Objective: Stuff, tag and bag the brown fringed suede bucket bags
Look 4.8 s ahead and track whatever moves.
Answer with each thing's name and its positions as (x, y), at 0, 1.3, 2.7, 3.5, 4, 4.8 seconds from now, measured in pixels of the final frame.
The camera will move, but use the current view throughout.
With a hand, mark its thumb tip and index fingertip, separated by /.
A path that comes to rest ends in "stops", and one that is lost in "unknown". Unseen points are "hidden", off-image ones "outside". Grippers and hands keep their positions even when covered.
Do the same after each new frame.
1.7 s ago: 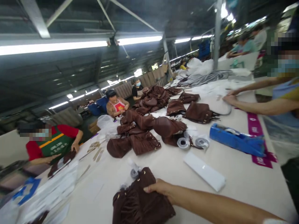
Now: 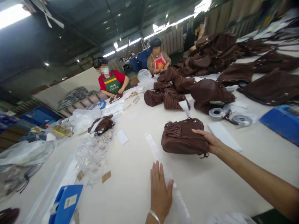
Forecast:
brown fringed suede bucket bag: (185, 138) (157, 151) (162, 176) (162, 173) stops
left hand: (168, 178)/(161, 164) (181, 194)/(177, 184) (156, 199)/(154, 193) (157, 188)/(162, 187) (156, 191)/(158, 190) (156, 199)/(152, 196)
right hand: (192, 133)/(190, 132) (162, 142)/(160, 142) (170, 177)/(166, 174) (176, 178)/(168, 177) (183, 183)/(170, 182) (185, 180)/(169, 178)

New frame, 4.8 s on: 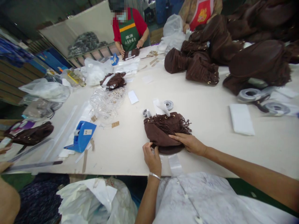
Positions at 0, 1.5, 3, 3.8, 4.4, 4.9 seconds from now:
brown fringed suede bucket bag: (166, 132) (167, 133) (165, 134) (170, 133) (176, 144) (185, 159)
left hand: (156, 146)/(152, 144) (154, 144)/(159, 142) (167, 145)/(163, 133) (151, 124)/(146, 121) (146, 132)/(140, 124) (146, 142)/(144, 134)
right hand: (184, 141)/(171, 136) (180, 145)/(171, 141) (170, 139)/(164, 129) (173, 117)/(172, 110) (191, 146)/(192, 138) (218, 167)/(211, 145)

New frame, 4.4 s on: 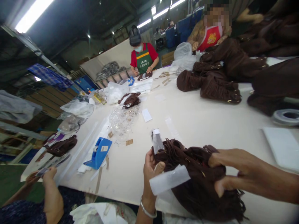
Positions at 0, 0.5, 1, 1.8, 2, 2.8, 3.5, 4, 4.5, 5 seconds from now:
brown fringed suede bucket bag: (199, 182) (219, 221) outside (194, 176) (185, 163) stops
left hand: (163, 161)/(155, 149) (163, 175)/(161, 164) (152, 164)/(157, 160) (165, 152)/(163, 148) (164, 147)/(162, 146) (168, 179)/(179, 168) (170, 174)/(174, 170) (166, 175)/(171, 173) (170, 178)/(173, 178) (166, 176)/(169, 179)
right hand: (219, 191)/(219, 179) outside/(248, 200) (235, 181)/(227, 169) (201, 149)/(196, 141) (191, 144)/(188, 135) (218, 181)/(205, 170) (211, 181)/(206, 174) (208, 182)/(206, 171) (206, 179)/(209, 176) (206, 180)/(210, 167)

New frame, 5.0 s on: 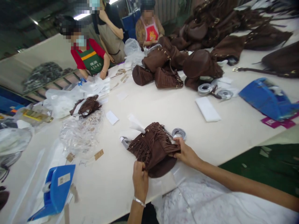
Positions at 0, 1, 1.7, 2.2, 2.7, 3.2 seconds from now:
brown fringed suede bucket bag: (154, 149) (163, 149) (158, 148) (158, 149) (158, 150) (162, 150)
left hand: (143, 169)/(146, 170) (153, 162)/(154, 162) (155, 164)/(156, 159) unknown
right hand: (173, 154)/(173, 142) (174, 153)/(175, 150) (179, 150)/(175, 149) unknown

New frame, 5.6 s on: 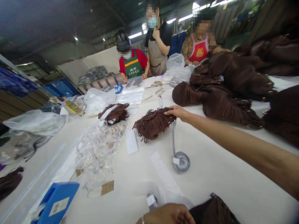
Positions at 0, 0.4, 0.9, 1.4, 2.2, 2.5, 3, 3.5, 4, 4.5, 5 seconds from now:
brown fringed suede bucket bag: (213, 213) outside outside outside outside outside outside outside outside outside outside
brown fringed suede bucket bag: (154, 124) (188, 119) stops
right hand: (163, 114)/(166, 113) (194, 149)/(196, 149) unknown

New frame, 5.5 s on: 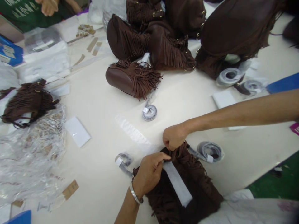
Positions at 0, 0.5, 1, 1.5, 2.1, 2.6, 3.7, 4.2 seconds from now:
brown fringed suede bucket bag: (180, 185) (181, 182) (184, 181) (183, 182) (181, 180) (179, 181) (180, 189) (183, 188)
left hand: (161, 163)/(173, 160) (174, 168)/(174, 165) (168, 160)/(167, 162) (169, 161)/(169, 163) (172, 168)/(173, 170) (167, 153)/(171, 157) (173, 151)/(175, 151) (167, 157)/(164, 156)
right hand: (172, 148)/(172, 151) (185, 145)/(178, 148) (194, 155)/(181, 147) (188, 153)/(193, 157) (188, 151)/(190, 152) (184, 153)/(182, 157) (195, 155)/(194, 160) (193, 158)/(191, 165)

